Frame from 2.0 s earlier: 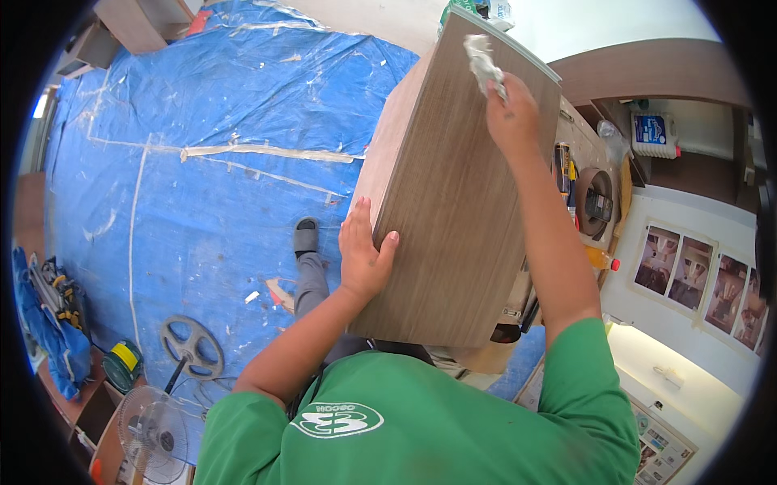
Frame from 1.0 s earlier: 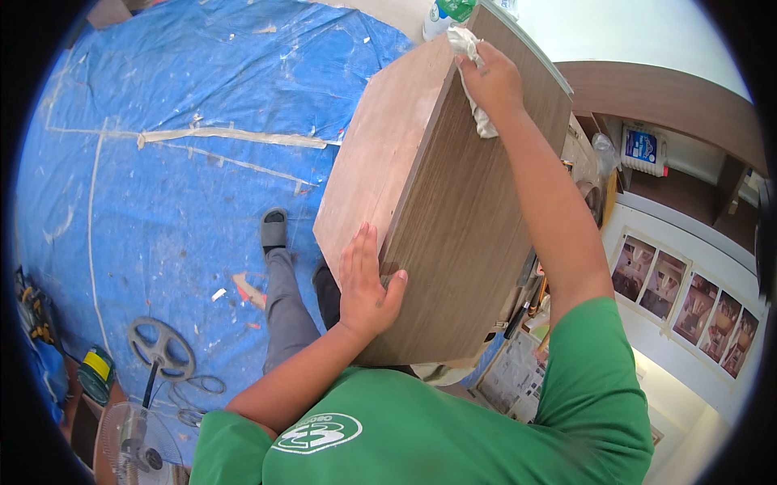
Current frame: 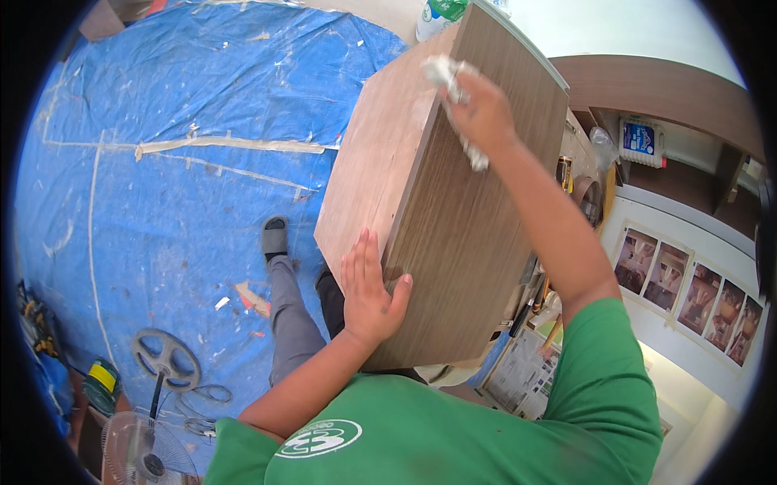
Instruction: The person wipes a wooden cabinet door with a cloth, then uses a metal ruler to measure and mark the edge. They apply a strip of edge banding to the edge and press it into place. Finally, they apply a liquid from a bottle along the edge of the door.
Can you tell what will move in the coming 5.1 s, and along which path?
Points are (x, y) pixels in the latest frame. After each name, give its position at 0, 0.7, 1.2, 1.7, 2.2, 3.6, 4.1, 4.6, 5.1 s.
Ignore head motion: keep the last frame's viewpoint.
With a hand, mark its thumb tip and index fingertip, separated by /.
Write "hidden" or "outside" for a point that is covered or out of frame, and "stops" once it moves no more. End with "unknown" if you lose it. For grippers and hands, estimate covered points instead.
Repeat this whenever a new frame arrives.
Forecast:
white cloth: (450, 87) (451, 86) (464, 58) (459, 66) (421, 152) (433, 231) (396, 165) (440, 129) (475, 9)
right hand: (443, 93)/(449, 81) (450, 98)/(451, 81) (457, 58)/(458, 39) (453, 77)/(451, 53) (431, 183)/(418, 155) (462, 199)/(441, 189) (502, 147)/(484, 140) (494, 117)/(501, 108) (496, 115)/(498, 105)

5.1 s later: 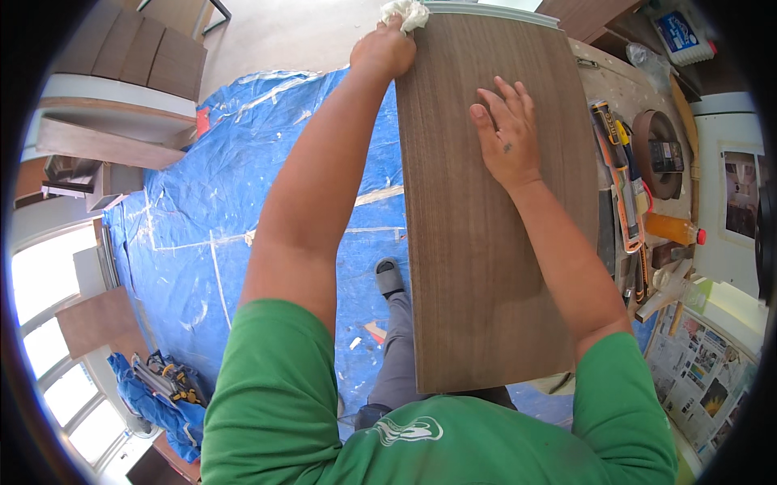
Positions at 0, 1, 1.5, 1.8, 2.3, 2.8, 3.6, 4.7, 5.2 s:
white cloth: (406, 15) (403, 10) (424, 182) (425, 294) (432, 296) (418, 121) (422, 346) (421, 312) (422, 322)
left hand: (410, 29)/(395, 13) (403, 28)/(391, 8) (411, 234)/(409, 179) (421, 341)/(417, 293) (440, 306)/(393, 265) (412, 91)/(390, 85) (428, 353)/(417, 331) (424, 315)/(415, 296) (426, 332)/(418, 312)
right hand: (471, 110)/(483, 93) (471, 109)/(481, 94) (474, 109)/(485, 94) (471, 109)/(482, 94) (474, 106)/(483, 92) (482, 103)/(490, 91) (480, 91)/(492, 75) stops

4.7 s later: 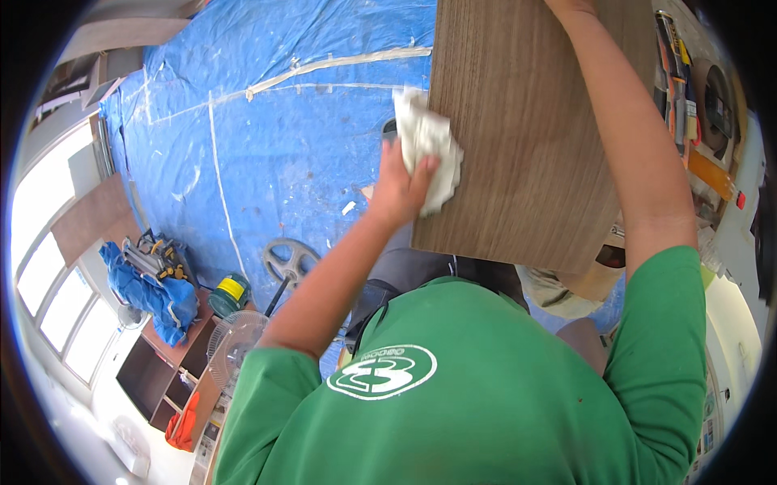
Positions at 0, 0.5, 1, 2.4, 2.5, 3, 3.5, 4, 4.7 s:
white cloth: (429, 145) (428, 160) outside (356, 189) (354, 186) (374, 156) (444, 165) (439, 1) (461, 2)
left hand: (432, 148)/(424, 128) (431, 170)/(424, 150) outside (358, 194)/(358, 176) (356, 192)/(357, 174) (313, 165)/(339, 134) (436, 210)/(437, 164) (443, 14)/outside unknown
right hand: outside outside outside (442, 165)/(429, 133) (442, 195)/(429, 167) (498, 196)/(502, 201) (501, 177)/(517, 142) (493, 179)/(509, 141) unknown

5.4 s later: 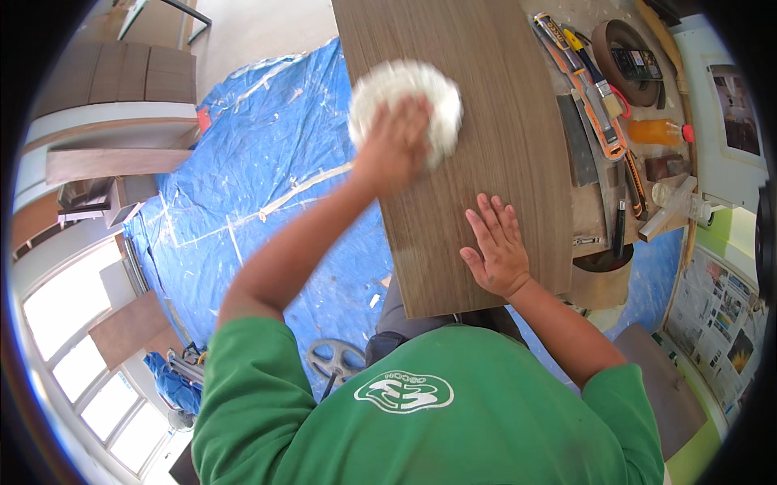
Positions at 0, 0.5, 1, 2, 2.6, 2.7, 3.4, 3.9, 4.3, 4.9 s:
white cloth: (406, 112) (432, 186) outside (386, 24) (552, 244) (546, 268) (541, 264) (530, 276) (520, 286) (373, 142)
left hand: (425, 145)/(427, 106) (447, 229)/(454, 185) outside (436, 73)/(434, 42) (541, 280)/(561, 248) (531, 301)/(554, 277) (529, 290)/(546, 259) (540, 335)/(560, 326) (492, 306)/(517, 291) (376, 162)/(360, 135)
right hand: (465, 250)/(471, 212) (478, 253)/(485, 209) (470, 256)/(482, 210) (515, 256)/(523, 233) (608, 262)/(609, 242) (604, 267)/(605, 247) (616, 279)/(619, 263) (619, 285)/(621, 269) (653, 261)/(646, 241) (614, 258)/(613, 244)

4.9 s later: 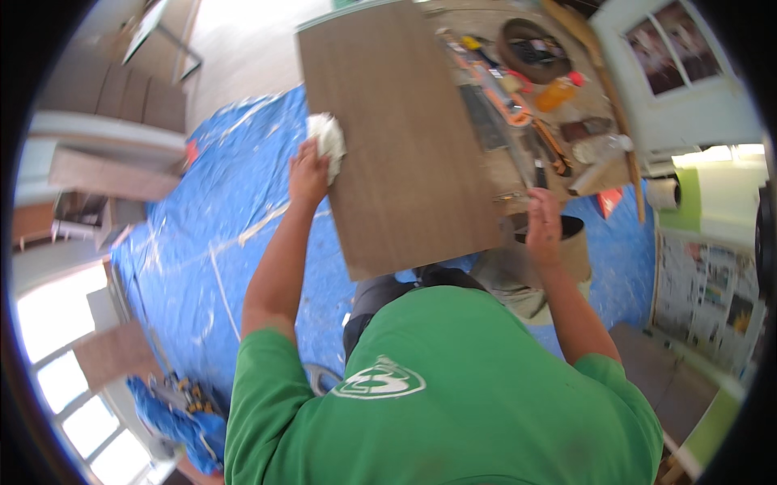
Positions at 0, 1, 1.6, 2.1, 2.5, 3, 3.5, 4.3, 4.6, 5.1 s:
white cloth: (325, 143) (424, 225) (533, 156) (655, 175) (629, 141) (623, 136) stops
metal ruler: (505, 133) (505, 133) (505, 133) (505, 133) (505, 133) (508, 131) (518, 124) (469, 148) (394, 136) (347, 95)
left hand: (328, 161)/(317, 140) (415, 217)/(422, 199) (264, 210)/(295, 202) (325, 304)/(309, 296) (313, 307)/(297, 299) (337, 337)/(321, 331) (352, 334)/(337, 328) (359, 345)/(346, 337) (331, 315)/(326, 310) (340, 170)/(345, 178)
right hand: (535, 203)/(533, 193) (433, 220)/(429, 192) (558, 168)/(552, 168) (666, 200)/(660, 198) (653, 164)/(643, 164) (518, 167)/(525, 158) (527, 158)/(527, 152) (471, 162)/(457, 153) (411, 141)/(408, 142) (347, 97)/(346, 95)

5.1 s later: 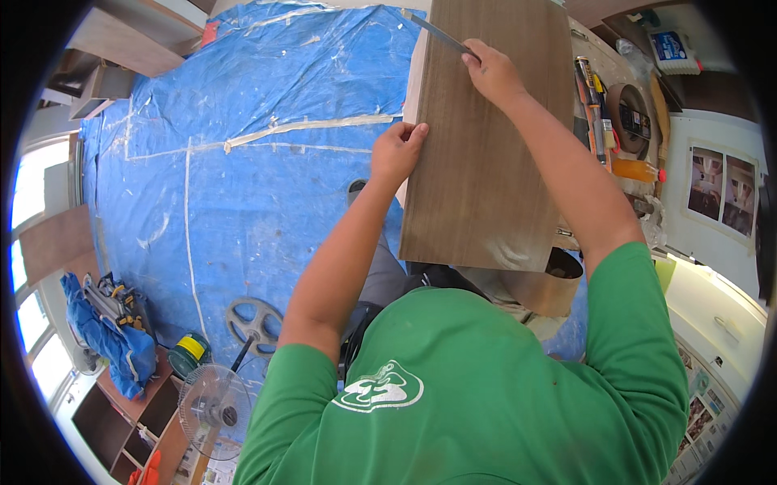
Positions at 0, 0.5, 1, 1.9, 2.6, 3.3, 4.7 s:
metal ruler: (474, 55) (456, 30) (458, 38) (441, 33) (440, 13) (482, 32) (590, 19)
left hand: (422, 125)/(414, 134) (385, 152)/(382, 162) (305, 264)/(305, 272) (314, 259)/(315, 265) (316, 248)/(316, 255) (310, 254)/(310, 258) (426, 151)/(429, 116)
right hand: (469, 55)/(467, 52) (460, 36)/(457, 31) (448, 51)/(439, 45) (448, 55)/(448, 56) (456, 93)/(450, 90) (455, 69)/(448, 65) (494, 120)/(489, 119)

